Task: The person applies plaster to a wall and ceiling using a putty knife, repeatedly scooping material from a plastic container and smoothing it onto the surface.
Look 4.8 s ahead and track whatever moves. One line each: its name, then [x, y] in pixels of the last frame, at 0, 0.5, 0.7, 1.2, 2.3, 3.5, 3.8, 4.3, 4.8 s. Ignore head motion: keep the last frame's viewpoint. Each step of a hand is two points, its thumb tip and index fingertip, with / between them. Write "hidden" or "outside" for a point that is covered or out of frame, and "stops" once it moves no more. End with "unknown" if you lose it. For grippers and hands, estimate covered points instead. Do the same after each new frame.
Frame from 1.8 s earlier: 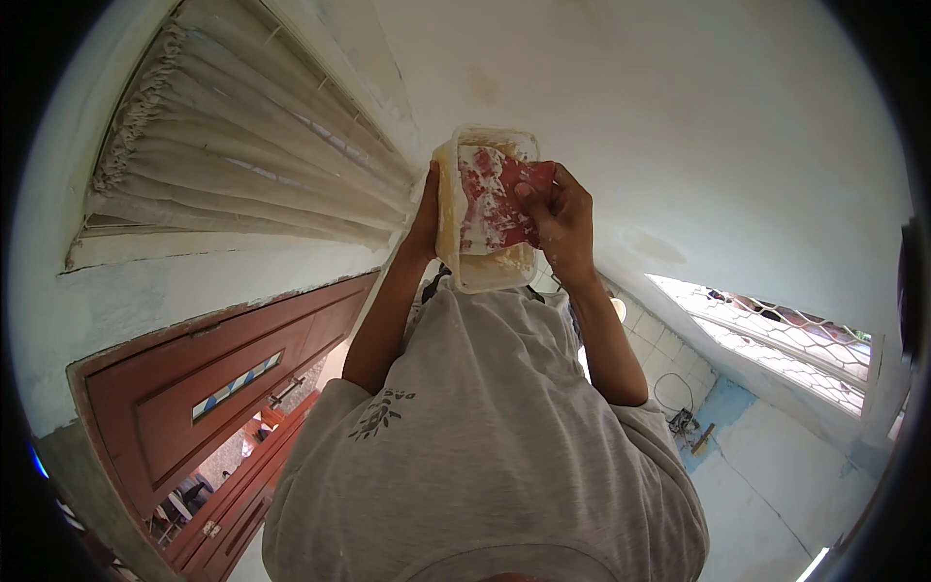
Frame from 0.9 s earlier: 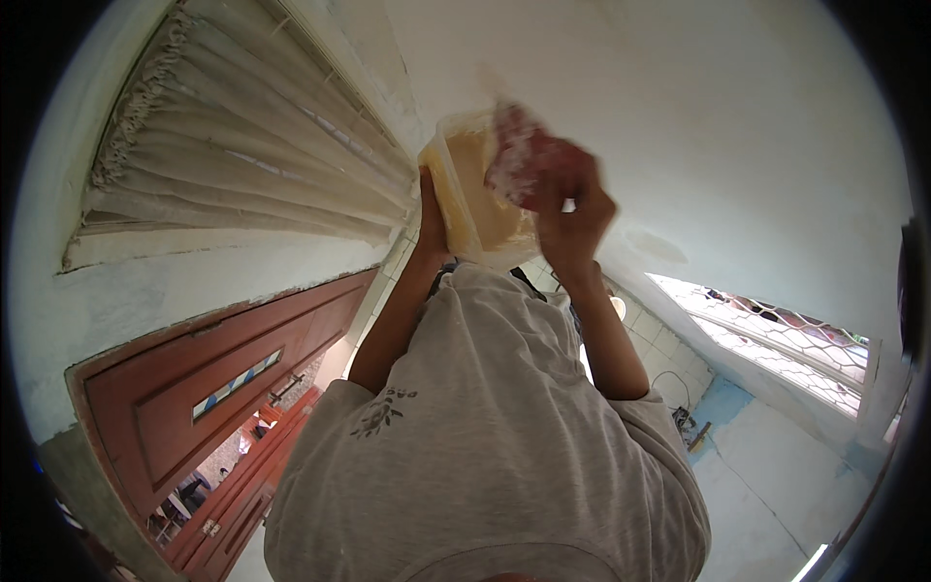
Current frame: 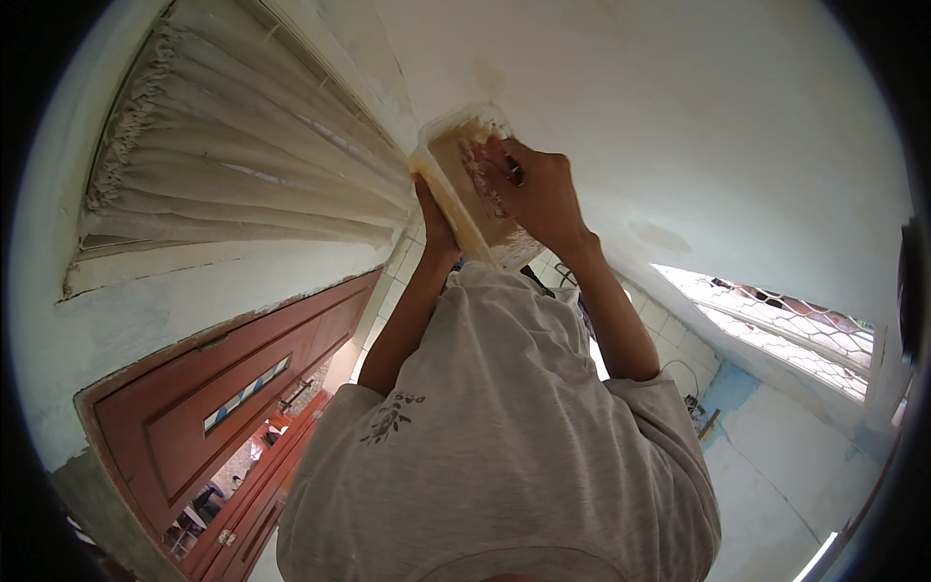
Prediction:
red putty knife: [490, 175] hidden hidden hidden [474, 191] [471, 204] [478, 205] [471, 202] [488, 184]
right hand: [494, 170]/[494, 157] [484, 190]/[473, 171] [489, 188]/[479, 169] [489, 195]/[484, 171] [478, 202]/[470, 186] [486, 210]/[473, 191] [483, 210]/[472, 195] [480, 200]/[474, 192] [482, 194]/[483, 188]

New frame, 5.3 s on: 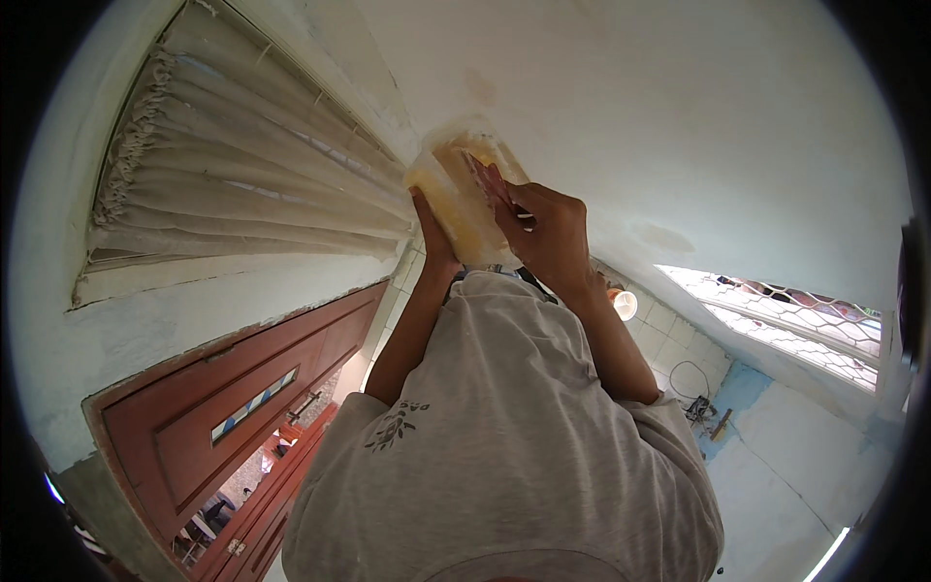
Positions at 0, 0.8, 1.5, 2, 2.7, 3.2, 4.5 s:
red putty knife: [492, 188] [500, 203] [498, 201] [514, 190] [528, 169] hidden [472, 182]
right hand: [501, 204]/[502, 190] [514, 228]/[511, 202] [514, 221]/[509, 201] [529, 198]/[532, 179] [540, 178]/[542, 162] [480, 199]/[486, 195] [481, 191]/[487, 194]

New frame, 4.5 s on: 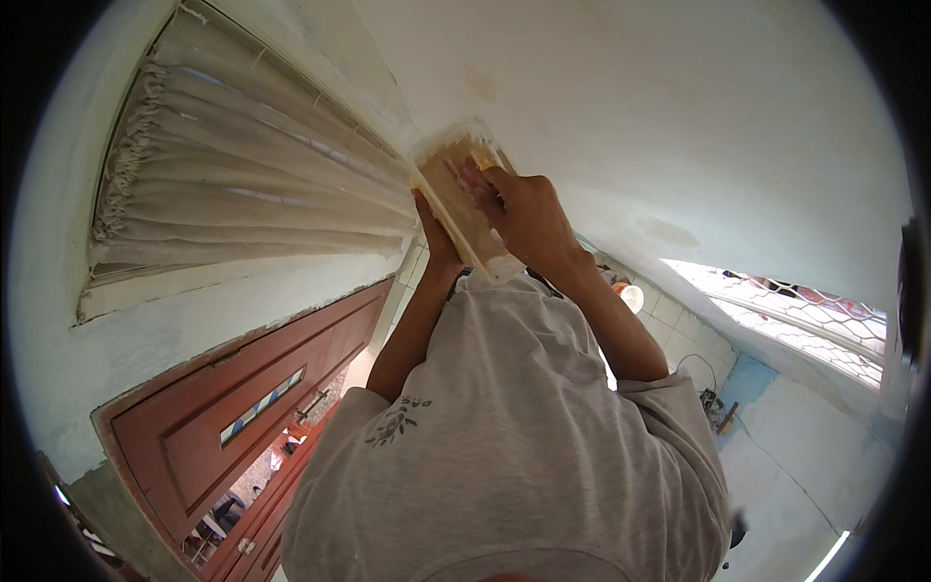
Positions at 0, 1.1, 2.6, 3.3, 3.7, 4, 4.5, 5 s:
clear plastic plaster container: [471, 198] [474, 199] [589, 182] [570, 153] [500, 148] [502, 155] [483, 156] [465, 157]
red putty knife: [474, 183] [479, 186] [712, 147] hidden hidden hidden hidden hidden
left hand: [415, 189]/[451, 163] [414, 191]/[450, 164] [541, 153]/[582, 137] [499, 145]/[548, 128] [445, 159]/[493, 138] [439, 162]/[486, 141] unknown
right hand: [483, 193]/[489, 196] [483, 201]/[484, 189] [745, 173]/[727, 130] unknown

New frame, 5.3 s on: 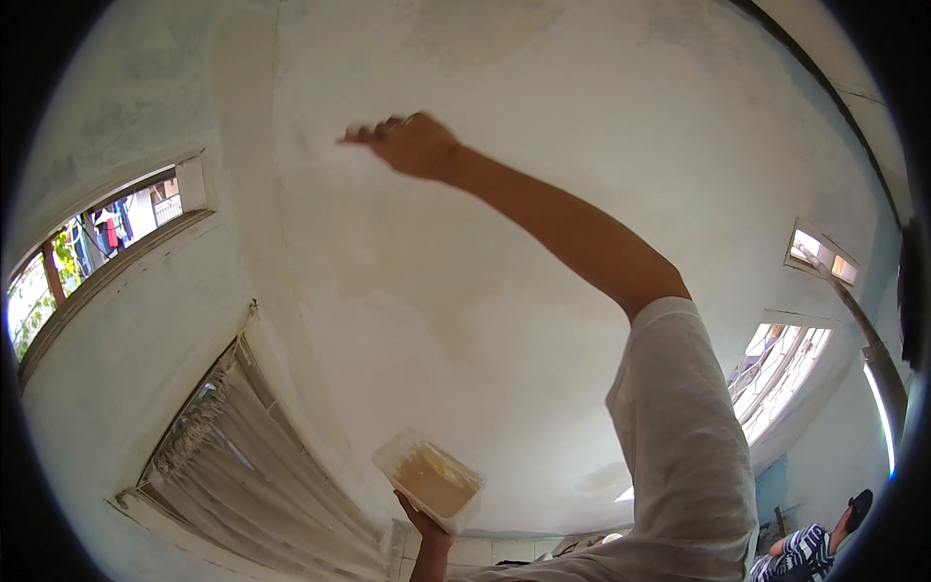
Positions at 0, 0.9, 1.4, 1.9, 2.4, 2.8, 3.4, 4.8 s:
clear plastic plaster container: [429, 479] [409, 492] [405, 487] [417, 485] [416, 499] [438, 510] [458, 501] [416, 479]
red putty knife: [365, 137] [411, 7] [423, 106] [380, 164] [435, 435] [460, 452] [492, 471] [377, 140]
left hand: [395, 493]/[420, 471] [381, 511]/[401, 486] [377, 505]/[396, 480] [382, 506]/[399, 481] [373, 511]/[391, 487] [395, 526]/[404, 500] [425, 503]/[448, 485] [389, 498]/[411, 474]
right hand: [387, 135]/[366, 125] [424, 28]/[403, 9] [458, 118]/[425, 99] [393, 175]/[378, 158] [448, 412]/[446, 415] [452, 508]/[440, 494] [511, 456]/[502, 455] [393, 149]/[382, 129]

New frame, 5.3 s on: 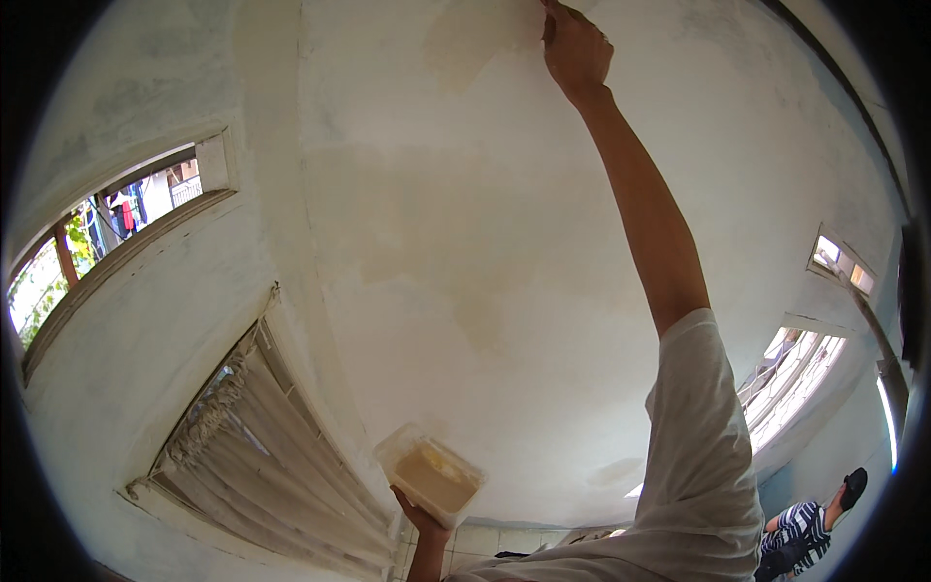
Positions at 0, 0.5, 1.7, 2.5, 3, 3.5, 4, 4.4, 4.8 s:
clear plastic plaster container: [431, 474] [436, 483] [437, 475] [423, 479] [409, 484] [452, 495] [464, 495] [481, 463] [488, 406]
red putty knife: [551, 9] [410, 171] [425, 72] [386, 75] [443, 416] [451, 492] [501, 463] [529, 432] [605, 200]
left hand: [393, 489]/[416, 467] [398, 497]/[420, 475] [400, 493]/[420, 467] [389, 499]/[408, 474] [367, 500]/[387, 476] [403, 513]/[416, 486] [431, 495]/[453, 478] [454, 463]/[472, 442] [446, 420]/[468, 398]
right hand: [545, 22]/outside [442, 175]/[409, 162] [443, 87]/[420, 68] [404, 87]/[377, 74] [462, 392]/[455, 391] [461, 494]/[463, 486] [524, 449]/[515, 450] [546, 424]/[526, 421] [625, 213]/[617, 197]

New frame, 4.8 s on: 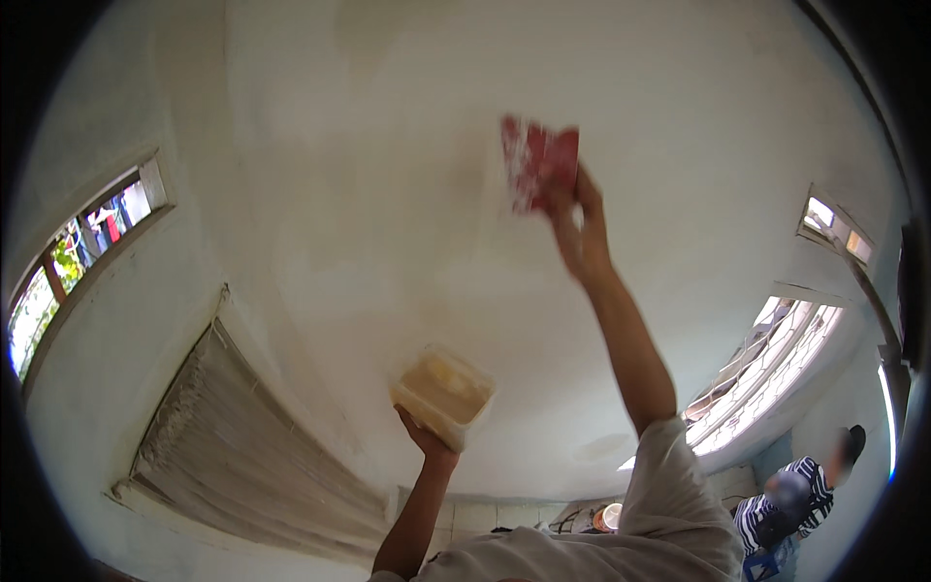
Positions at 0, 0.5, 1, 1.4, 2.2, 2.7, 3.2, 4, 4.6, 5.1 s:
clear plastic plaster container: [442, 393] [423, 429] [419, 444] [410, 455] [416, 464] [410, 457] [413, 457] [411, 456] [410, 469] [416, 489]
red putty knife: [531, 166] [420, 24] outside [407, 21] [345, 186] [450, 28] outside outside [398, 300] [418, 473]
left hand: [398, 409]/[423, 385] [388, 447]/[411, 424] [376, 465]/[397, 441] [376, 474]/[399, 449] [377, 482]/[400, 459] [377, 478]/[402, 453] [376, 479]/[397, 455] [378, 476]/[400, 450] [366, 479]/[385, 450] [373, 505]/[387, 477]
right hand: [554, 178]/[547, 161] [441, 40]/[427, 16] outside [426, 38]/[421, 10] [377, 184]/[353, 166] [473, 53]/[454, 22] [475, 26]/outside outside [417, 297]/[408, 297] [434, 485]/[427, 473]

